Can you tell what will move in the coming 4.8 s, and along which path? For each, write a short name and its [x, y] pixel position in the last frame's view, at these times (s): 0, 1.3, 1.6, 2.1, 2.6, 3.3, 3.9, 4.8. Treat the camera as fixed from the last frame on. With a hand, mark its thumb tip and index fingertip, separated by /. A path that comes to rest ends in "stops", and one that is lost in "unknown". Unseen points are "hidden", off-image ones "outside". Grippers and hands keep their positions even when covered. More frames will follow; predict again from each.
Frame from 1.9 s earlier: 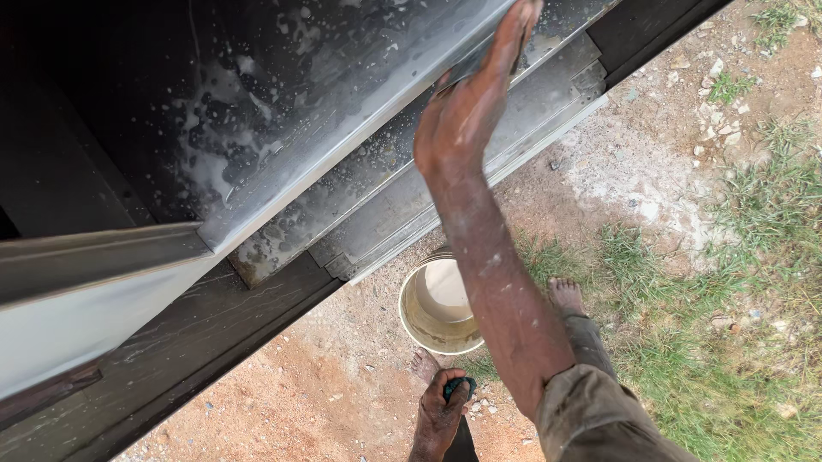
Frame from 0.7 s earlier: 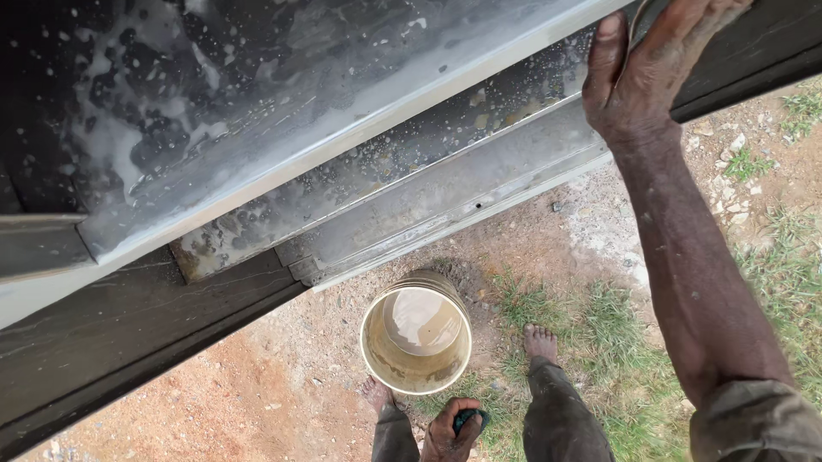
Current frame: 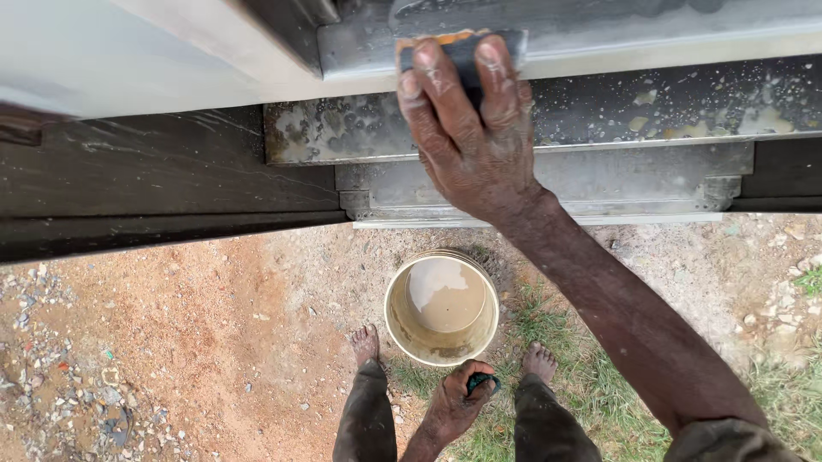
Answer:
dark sandpaper piece: [462, 55] [451, 46] [513, 34] [804, 63] [695, 69] [803, 64] [723, 29] hidden
teal cloth: [482, 382] [459, 349] [456, 348] [457, 365] [476, 364] [493, 383] [421, 357] hidden
left hand: [490, 384]/[486, 372] [464, 351]/[464, 342] [462, 348]/[463, 338] [465, 364]/[468, 356] [486, 364]/[484, 354] [503, 382]/[500, 370] [432, 357]/[432, 347] [436, 300]/[432, 293]
right hand: [481, 115]/[480, 81] [464, 99]/[487, 46] [509, 85]/[554, 21] [749, 86]/outside [708, 112]/[813, 54] [732, 99]/outside [640, 76]/[699, 5] [451, 306]/[449, 306]

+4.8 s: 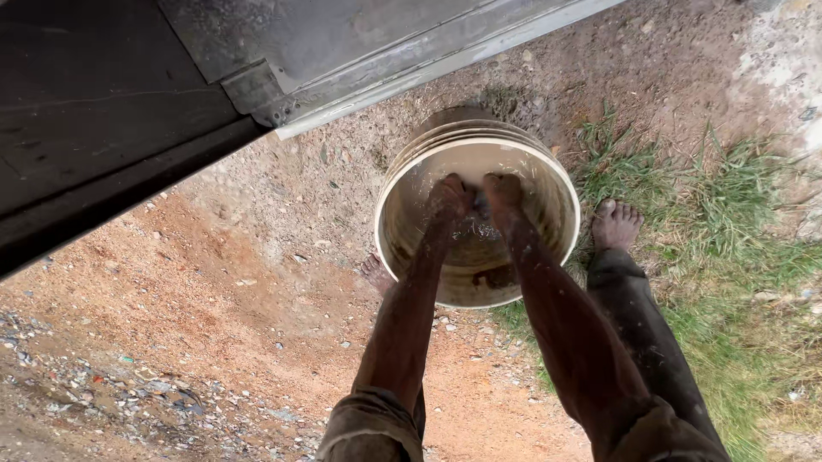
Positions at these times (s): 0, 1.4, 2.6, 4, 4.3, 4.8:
dark sandpaper piece: hidden [548, 210] [587, 227] [581, 242] [578, 266] [602, 273]
right hand: [496, 179]/[492, 177] [563, 220]/[562, 200] [604, 233]/[595, 214] [614, 244]/[598, 229] [596, 258]/[579, 252] [612, 275]/[595, 263]

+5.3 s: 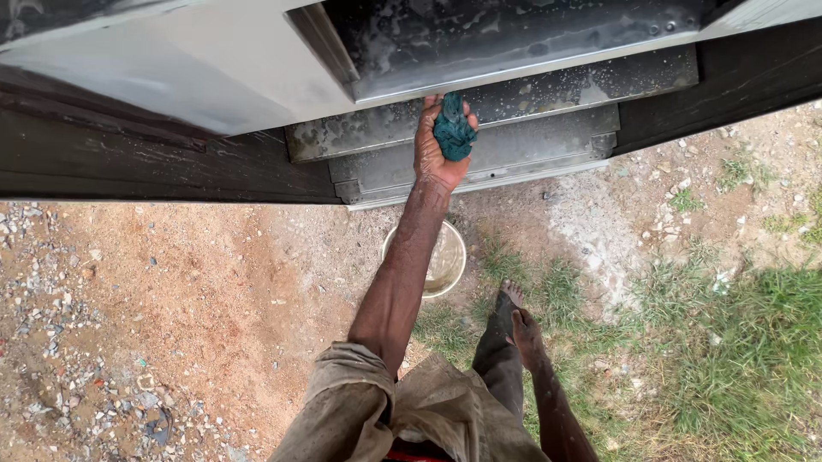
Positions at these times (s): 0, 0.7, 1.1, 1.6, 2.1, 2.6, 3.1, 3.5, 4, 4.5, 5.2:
dark sandpaper piece: [505, 309] [569, 304] [499, 268] [478, 259] [489, 302] [489, 306] [435, 275] [450, 274] [471, 273] [540, 267] [584, 293]
teal cloth: [452, 128] [322, 143] [392, 153] [272, 166] [424, 154] [429, 249] [409, 273] [439, 254] [502, 217] hidden hidden
left hand: [438, 104]/[439, 94] [305, 128]/[314, 125] [369, 133]/[372, 119] [257, 152]/[257, 140] [410, 134]/[409, 116] [425, 224]/[438, 232] [420, 272]/[414, 267] [423, 276]/[420, 276] [504, 225]/[513, 216] outside outside
right hand: [519, 305]/[513, 304] [562, 300]/[558, 297] [508, 266]/[513, 260] [479, 264]/[484, 259] [496, 304]/[501, 301] [496, 310]/[500, 307] [436, 266]/[435, 264] [429, 261]/[431, 263] [477, 270]/[476, 262] [525, 292]/[536, 283] [596, 295]/[587, 293]

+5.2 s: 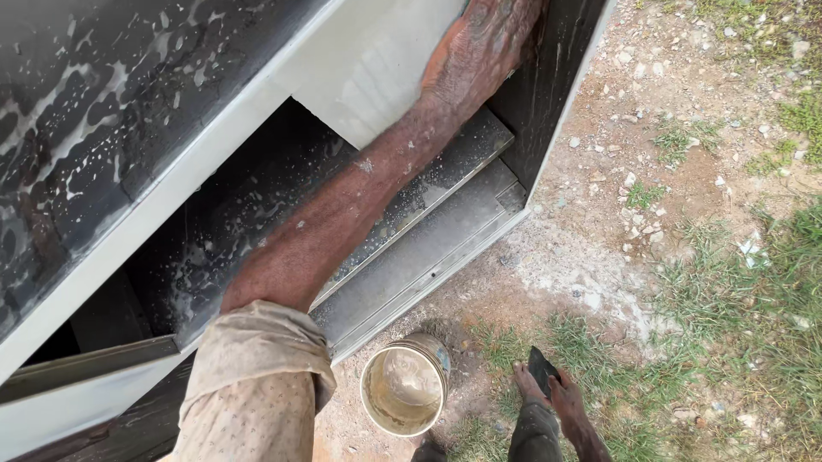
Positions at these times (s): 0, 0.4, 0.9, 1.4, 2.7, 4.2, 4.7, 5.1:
dark sandpaper piece: [542, 370] [563, 365] [531, 360] [464, 209] [516, 71] hidden hidden hidden
teal cloth: hidden hidden [353, 268] [181, 236] [288, 68] [308, 71] [314, 79] [327, 61]
left hand: [485, 58]/[525, 19] [422, 127]/[462, 105] [359, 286]/[363, 252] [187, 238]/[200, 203] [330, 99]/[321, 19] [342, 95]/[339, 29] [347, 100]/[346, 37] [341, 74]/[350, 36]
right hand: [552, 370]/[548, 365] [562, 383]/[561, 371] [535, 363]/[541, 350] [453, 226]/[483, 178] [446, 69]/[503, 32] [463, 74]/[512, 45] [474, 81]/[519, 57] [470, 102]/[509, 84]

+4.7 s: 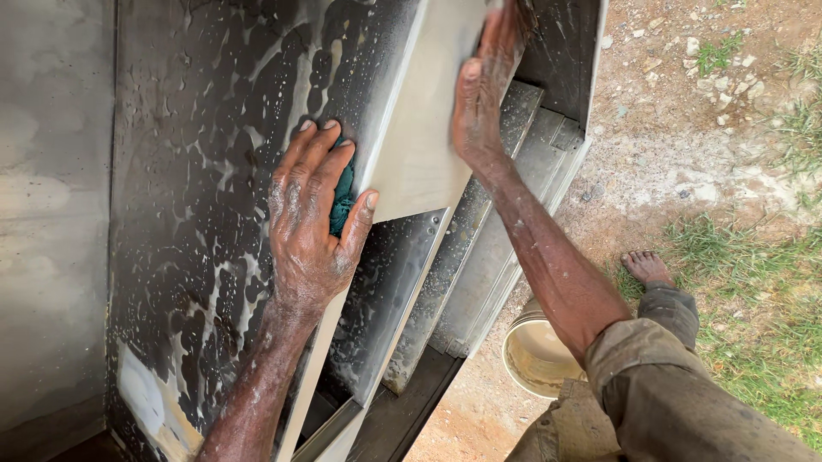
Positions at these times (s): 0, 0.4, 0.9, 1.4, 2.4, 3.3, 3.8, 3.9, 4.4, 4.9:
teal cloth: [343, 193] [345, 178] [343, 157] [354, 172] [350, 186] [349, 191] [347, 180] [350, 172] [346, 177] [350, 190]
left hand: [372, 191]/[346, 149] [360, 184]/[348, 145] [341, 189]/[352, 141] [349, 201]/[357, 149] [366, 204]/[356, 156] [370, 193]/[357, 156] [368, 185]/[355, 151] [368, 186]/[355, 152] [359, 191]/[355, 154] [352, 225]/[356, 164]
right hand: [455, 71]/[485, 17] [461, 94]/[488, 50] [445, 170]/[472, 134] [421, 187]/[451, 145] [438, 132]/[465, 79] [449, 65]/[479, 14] [447, 66]/[476, 18] [424, 68]/[450, 15] [441, 110]/[471, 61] [444, 184]/[471, 147]

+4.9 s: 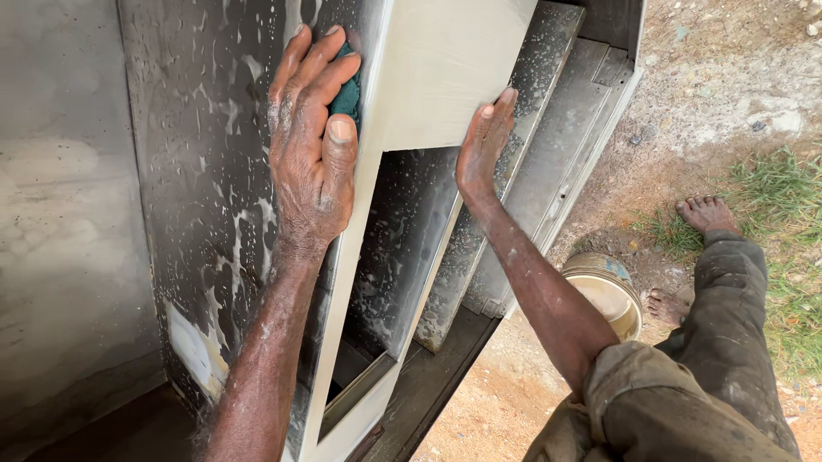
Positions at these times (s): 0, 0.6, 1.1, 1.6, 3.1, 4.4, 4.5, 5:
dark sandpaper piece: hidden [366, 86] hidden hidden hidden [458, 190] [499, 113] hidden
teal cloth: [345, 95] [356, 117] [358, 114] [359, 126] [348, 99] [354, 99] [355, 108] [354, 101]
left hand: [345, 131]/[354, 69] [348, 158]/[367, 81] [371, 138]/[367, 81] [379, 132]/[369, 87] [369, 111]/[358, 75] [376, 111]/[370, 68] [375, 113]/[369, 71] [371, 116]/[366, 68]
right hand: [462, 113]/[495, 71] [412, 147]/[447, 84] [452, 74]/[488, 14] outside [506, 89]/[504, 93] [487, 123]/[493, 122] [510, 82]/[511, 85] [493, 95]/[516, 78]

